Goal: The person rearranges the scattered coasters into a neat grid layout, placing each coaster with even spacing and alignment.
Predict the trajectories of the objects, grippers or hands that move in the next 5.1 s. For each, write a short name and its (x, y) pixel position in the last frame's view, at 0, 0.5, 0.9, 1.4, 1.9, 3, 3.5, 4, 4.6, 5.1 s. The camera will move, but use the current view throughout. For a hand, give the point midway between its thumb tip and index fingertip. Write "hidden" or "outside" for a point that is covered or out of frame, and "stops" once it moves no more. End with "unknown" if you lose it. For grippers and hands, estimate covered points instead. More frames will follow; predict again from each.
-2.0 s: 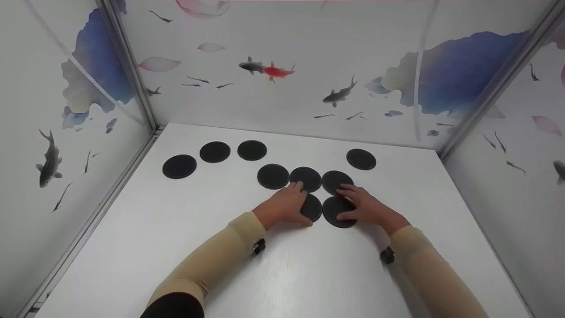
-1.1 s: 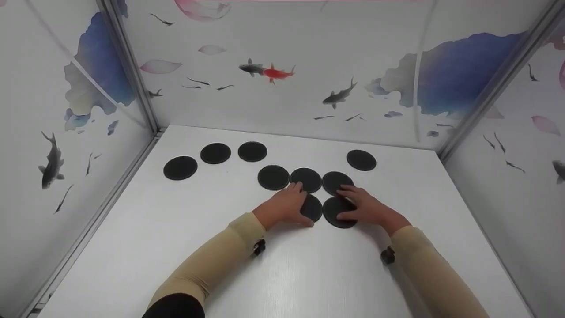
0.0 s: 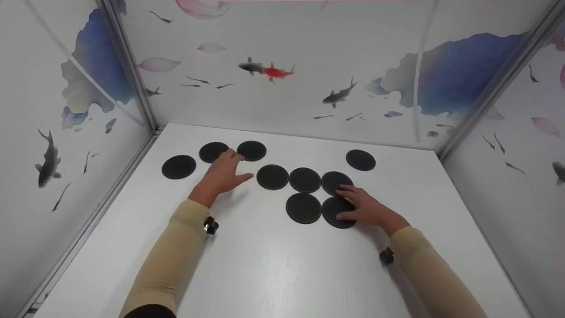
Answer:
round black coaster: (178, 167) (178, 167) (180, 166) (180, 166) (180, 166) (183, 169) (188, 167) (202, 164) (217, 170) (229, 175)
left hand: (252, 168) (197, 158) (184, 157) (184, 159) (189, 164) (190, 169) (198, 167) (210, 166) (224, 169) (237, 175)

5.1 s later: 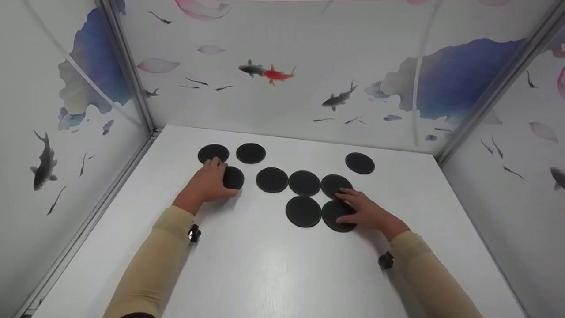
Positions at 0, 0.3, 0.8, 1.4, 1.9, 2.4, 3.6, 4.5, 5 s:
round black coaster: (229, 178) (234, 180) (244, 185) (254, 191) (259, 195) (265, 201) (268, 208) stops
left hand: (236, 178) (242, 180) (252, 186) (262, 191) (267, 193) (274, 200) (278, 206) stops

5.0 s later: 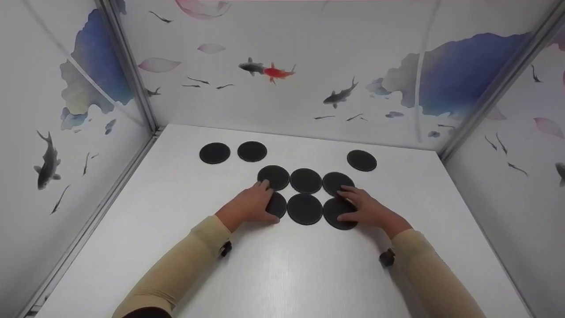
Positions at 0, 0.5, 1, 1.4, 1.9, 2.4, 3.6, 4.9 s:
left hand: (280, 204) (279, 205) (279, 205) (276, 195) (260, 181) (239, 167) (221, 153) (225, 152)

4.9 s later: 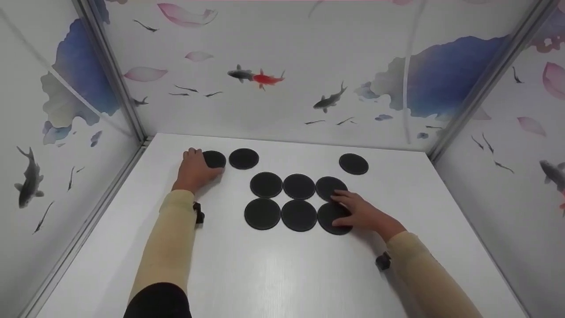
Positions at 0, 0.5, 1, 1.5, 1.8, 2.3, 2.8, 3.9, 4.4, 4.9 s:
round black coaster: (211, 161) (214, 166) (226, 174) (234, 189) (241, 203) (247, 213) (252, 228) (258, 247) stops
left hand: (216, 161) (219, 166) (231, 175) (240, 189) (247, 201) (254, 212) (258, 227) (266, 246) stops

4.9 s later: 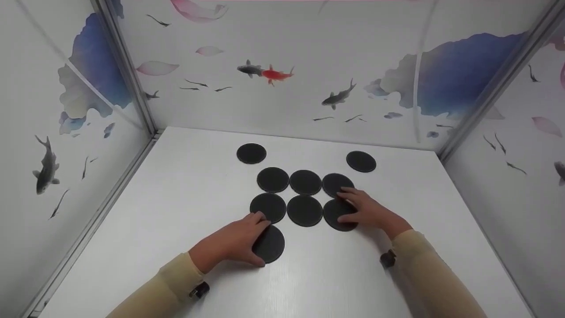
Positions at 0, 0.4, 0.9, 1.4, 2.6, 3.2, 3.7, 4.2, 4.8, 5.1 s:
left hand: (273, 242) (273, 243) (273, 244) (268, 222) (259, 154) (259, 153) (258, 156) (257, 157) (262, 155) (263, 157)

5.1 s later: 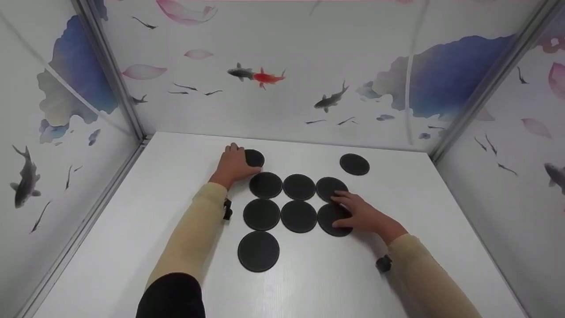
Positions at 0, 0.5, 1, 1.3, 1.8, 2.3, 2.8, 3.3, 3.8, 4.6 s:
round black coaster: (250, 159) (258, 165) (271, 177) (275, 182) (284, 191) (290, 201) (296, 213) (300, 232) (301, 241) (302, 249)
left hand: (255, 161) (264, 167) (277, 177) (282, 182) (289, 192) (296, 200) (302, 212) (306, 230) (307, 238) (309, 247)

